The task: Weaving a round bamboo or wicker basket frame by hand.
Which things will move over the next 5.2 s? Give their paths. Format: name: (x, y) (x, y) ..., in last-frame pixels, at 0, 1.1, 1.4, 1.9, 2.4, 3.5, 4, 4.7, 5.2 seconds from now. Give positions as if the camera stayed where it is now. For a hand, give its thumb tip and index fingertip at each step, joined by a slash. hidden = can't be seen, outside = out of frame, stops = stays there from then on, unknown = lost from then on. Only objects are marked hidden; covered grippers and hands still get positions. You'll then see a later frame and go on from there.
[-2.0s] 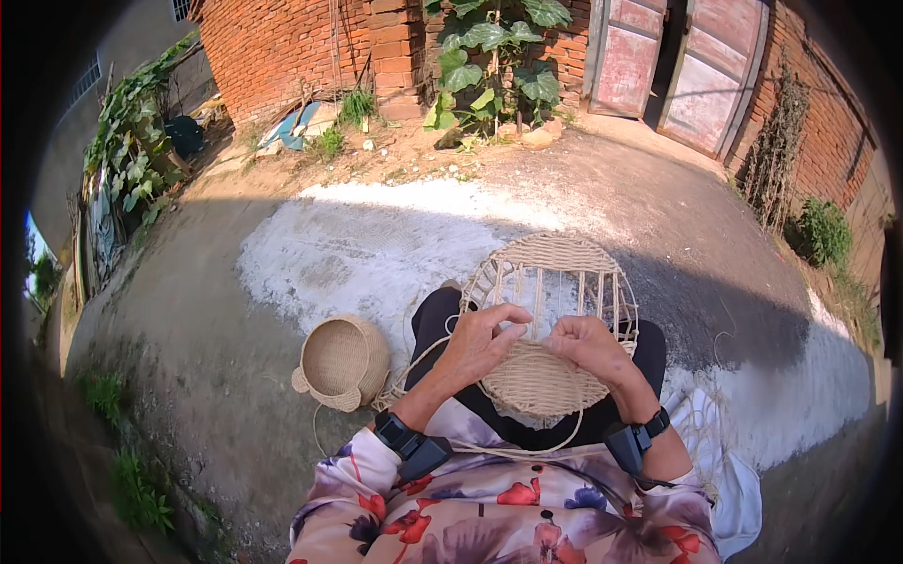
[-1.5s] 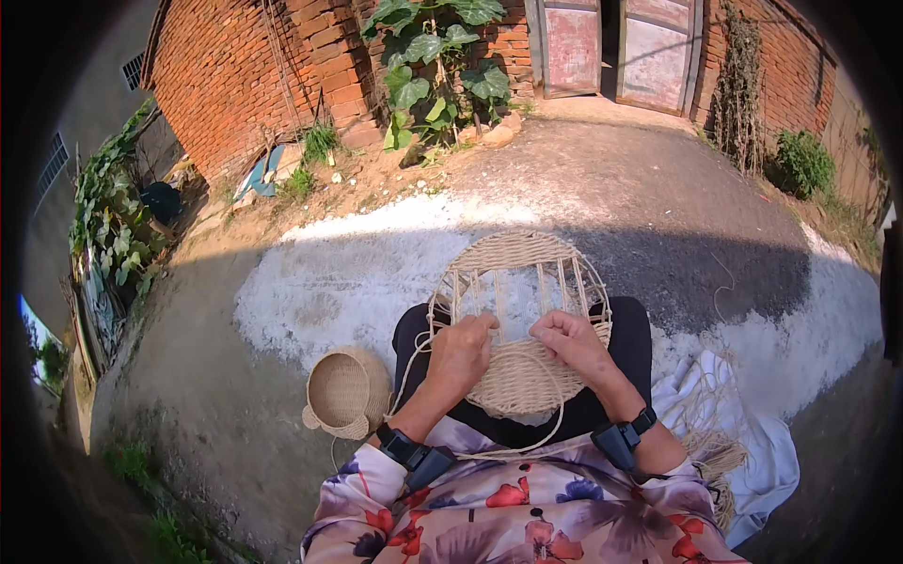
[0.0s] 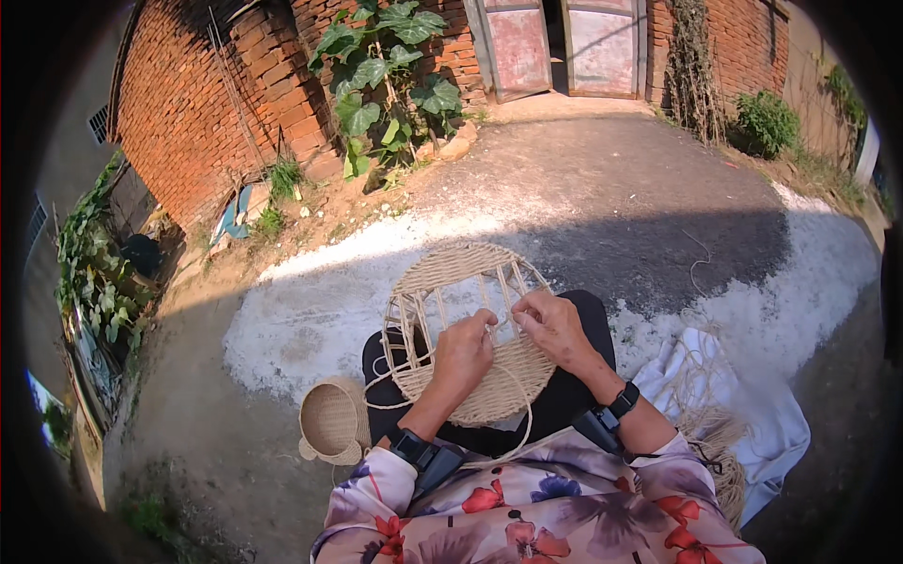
round wicker basket frame: (470, 333) (484, 326) stops
beige weaving cord: (499, 324) (518, 314) (539, 322) (539, 319) (523, 316) (534, 314) (543, 305) (588, 310) (588, 322)
left hand: (483, 334)/(491, 320) (495, 330)/(491, 335) (520, 331)/(519, 328) (522, 328)/(532, 310) (517, 315)/(520, 314) (523, 327)/(531, 279) (519, 318)/(521, 270) (543, 327)/(544, 313) (543, 329)/(548, 321)
right hand: (519, 320)/(517, 311) (574, 292)/(568, 295) (582, 308)/(574, 311) (556, 330)/(550, 323) (536, 319)/(538, 316) (547, 318)/(545, 301) (555, 325)/(553, 301) (632, 312)/(638, 301) (624, 323)/(619, 315)

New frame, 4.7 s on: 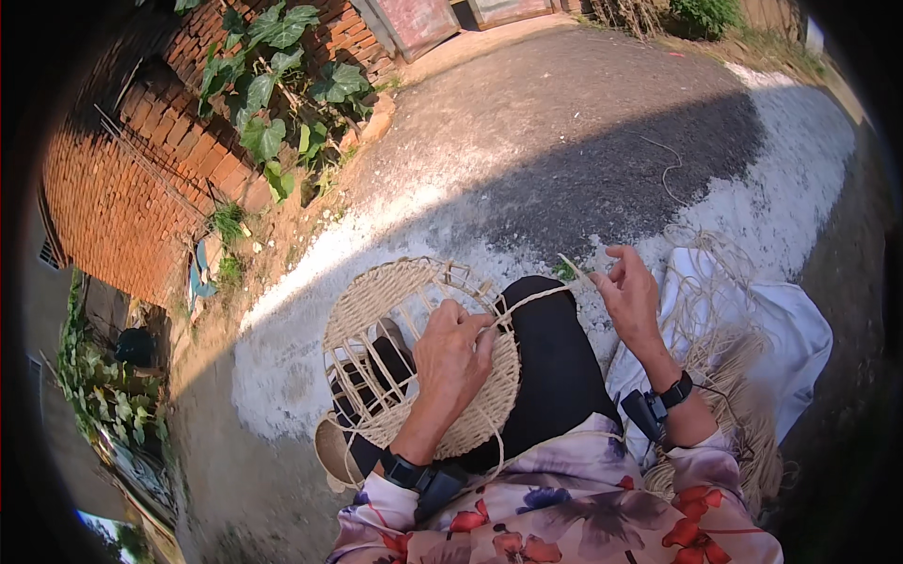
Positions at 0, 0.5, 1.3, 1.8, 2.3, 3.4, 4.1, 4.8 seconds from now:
beige weaving cord: (539, 295) (542, 310) (517, 298) (509, 316) (503, 336) (512, 335) (493, 337) (490, 338)
left hand: (488, 335)/(485, 318) (489, 338)/(493, 326) (490, 337)/(484, 328) (470, 347)/(462, 347) (473, 353)/(472, 335) (485, 337)/(502, 292) (477, 351)/(478, 325) (495, 354)/(492, 342)
right hand: (596, 277)/(602, 260) (589, 296)/(580, 288) (521, 317)/(518, 310) (525, 310)/(527, 289) (521, 321)/(513, 314) (531, 328)/(525, 325) (534, 317)/(532, 311) (494, 350)/(511, 343)

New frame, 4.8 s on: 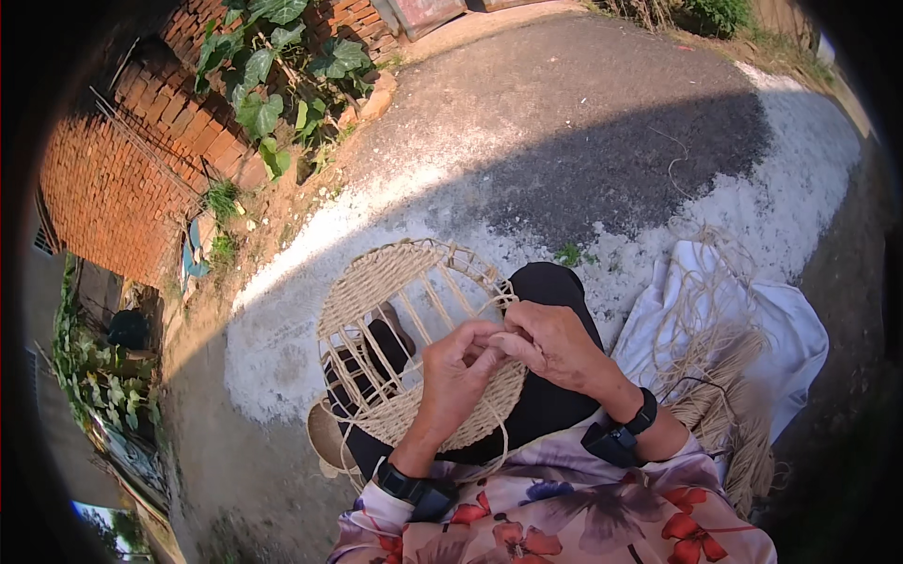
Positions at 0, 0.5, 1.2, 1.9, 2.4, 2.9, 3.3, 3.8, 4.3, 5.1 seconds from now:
beige weaving cord: (497, 327) (501, 340) (503, 342) (495, 334) (498, 339) stops
left hand: (501, 344)/(498, 331) (500, 350)/(493, 345) (492, 345)/(493, 348) (483, 341)/(487, 341) (490, 344)/(492, 336) (490, 344)/(493, 342) (497, 351)/(491, 337) (486, 346)/(479, 341) (498, 364)/(488, 359) (489, 356)/(486, 344)
right hand: (501, 340)/(518, 333) (506, 339)/(524, 337) (514, 349)/(514, 341) (513, 342)/(505, 331) (508, 347)/(509, 337) (509, 349)/(512, 337) (499, 327)/(513, 334) (501, 351)/(498, 318) (512, 336)/(508, 330) (511, 343)/(511, 339)

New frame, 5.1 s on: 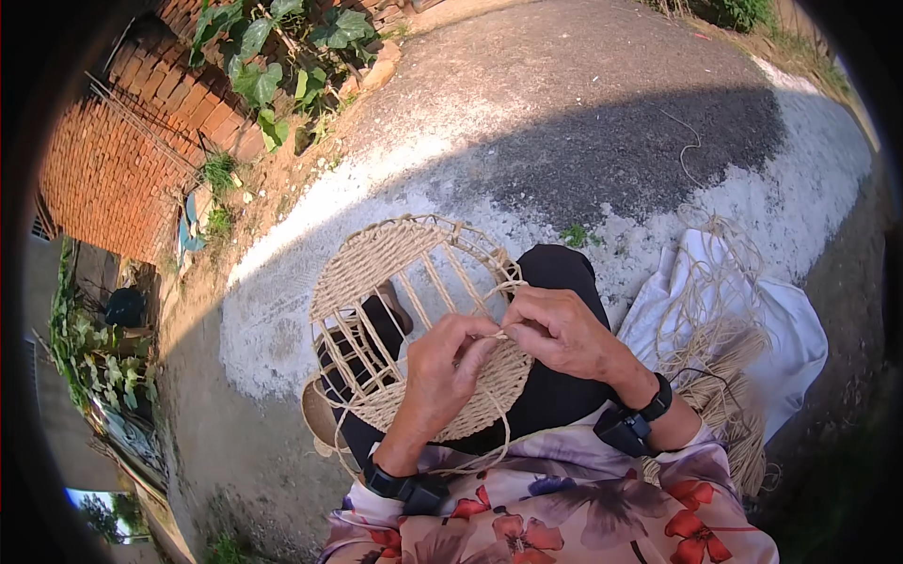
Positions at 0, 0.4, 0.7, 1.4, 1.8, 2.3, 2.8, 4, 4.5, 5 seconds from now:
beige weaving cord: (501, 334) (499, 334) (496, 333) (510, 331) (497, 333) (512, 312) (523, 310) (515, 315) (514, 306) (513, 293)
left hand: (491, 345)/(488, 332) (491, 342)/(487, 338) (490, 339)/(489, 334) (501, 345)/(504, 337) (483, 353)/(480, 351) (491, 337)/(484, 338) (507, 320)/(503, 319) (486, 310)/(497, 286) (501, 319)/(504, 308) (497, 317)/(505, 308)
right hand: (516, 333)/(515, 328) (517, 336)/(517, 330) (513, 342)/(515, 334) (520, 329)/(513, 319) (543, 300)/(546, 296) (533, 309)/(540, 309) (543, 316)/(541, 309) (531, 323)/(532, 314) (536, 307)/(533, 304) (539, 291)/(542, 289)

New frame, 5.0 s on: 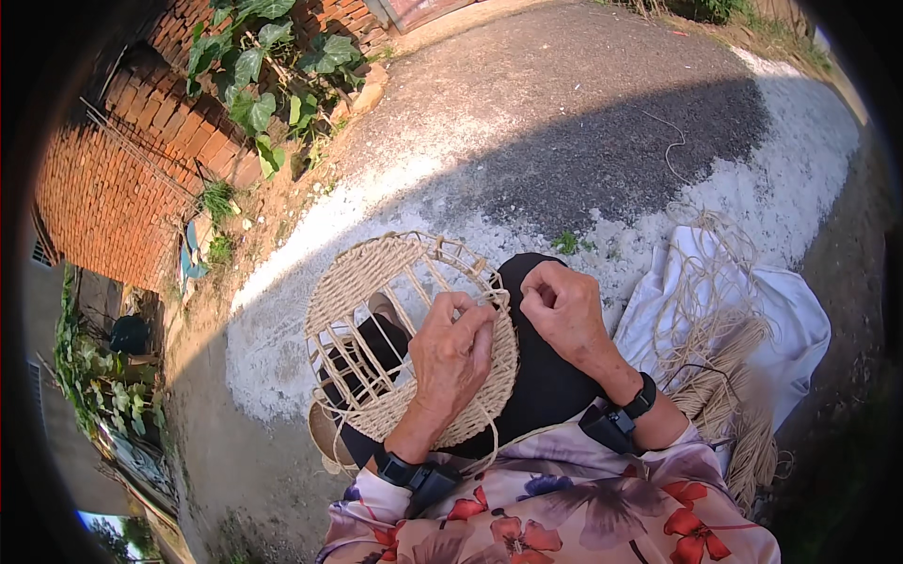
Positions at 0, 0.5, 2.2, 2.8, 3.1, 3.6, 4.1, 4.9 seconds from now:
beige weaving cord: (498, 299) (504, 297) (483, 320) (446, 315) (443, 312) (470, 309) (458, 342) (446, 344)
left hand: (485, 323)/(491, 314) (485, 323)/(490, 315) (479, 332)/(481, 316) (464, 326)/(455, 329) (457, 326)/(450, 331) (449, 331)/(455, 310) (428, 378)/(427, 366) (420, 363)/(413, 364)
right hand: (524, 295)/(527, 293) (518, 302)/(523, 296) (499, 289)/(498, 294) (510, 306)/(490, 308) (517, 296)/(502, 285) (499, 325)/(492, 311) (510, 321)/(489, 302) (496, 323)/(483, 322)

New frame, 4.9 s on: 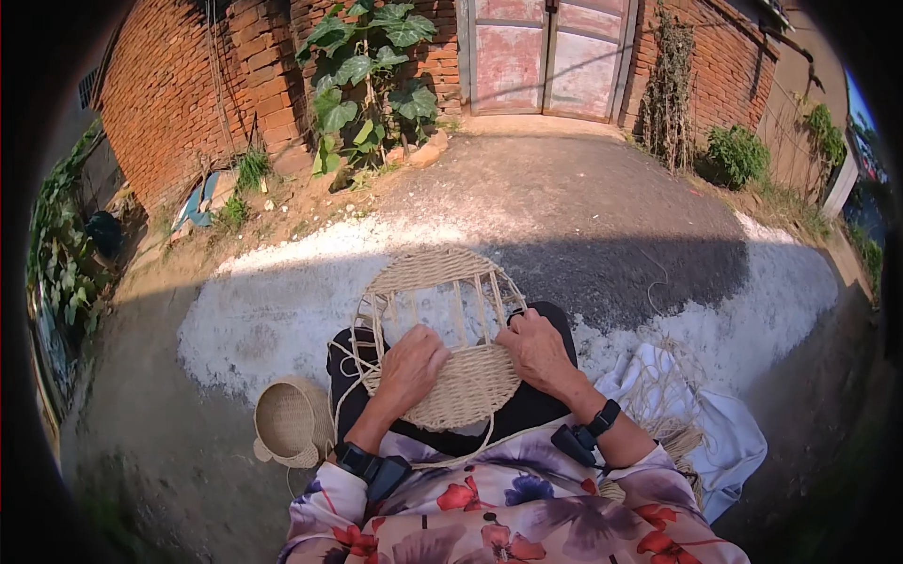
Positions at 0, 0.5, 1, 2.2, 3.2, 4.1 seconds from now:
beige weaving cord: (470, 347) (480, 343) (479, 340) (343, 380) (351, 359) (370, 375)
left hand: (444, 355)/(436, 355) (441, 354)/(434, 355) (440, 352)/(433, 354) (294, 394)/(289, 399) (471, 362)/(478, 345) (363, 383)/(359, 374)
right hand: (513, 343)/(503, 340) (537, 330)/(529, 324) (526, 329)/(531, 326) (517, 330)/(512, 328) (504, 351)/(493, 342) (438, 365)/(425, 358)

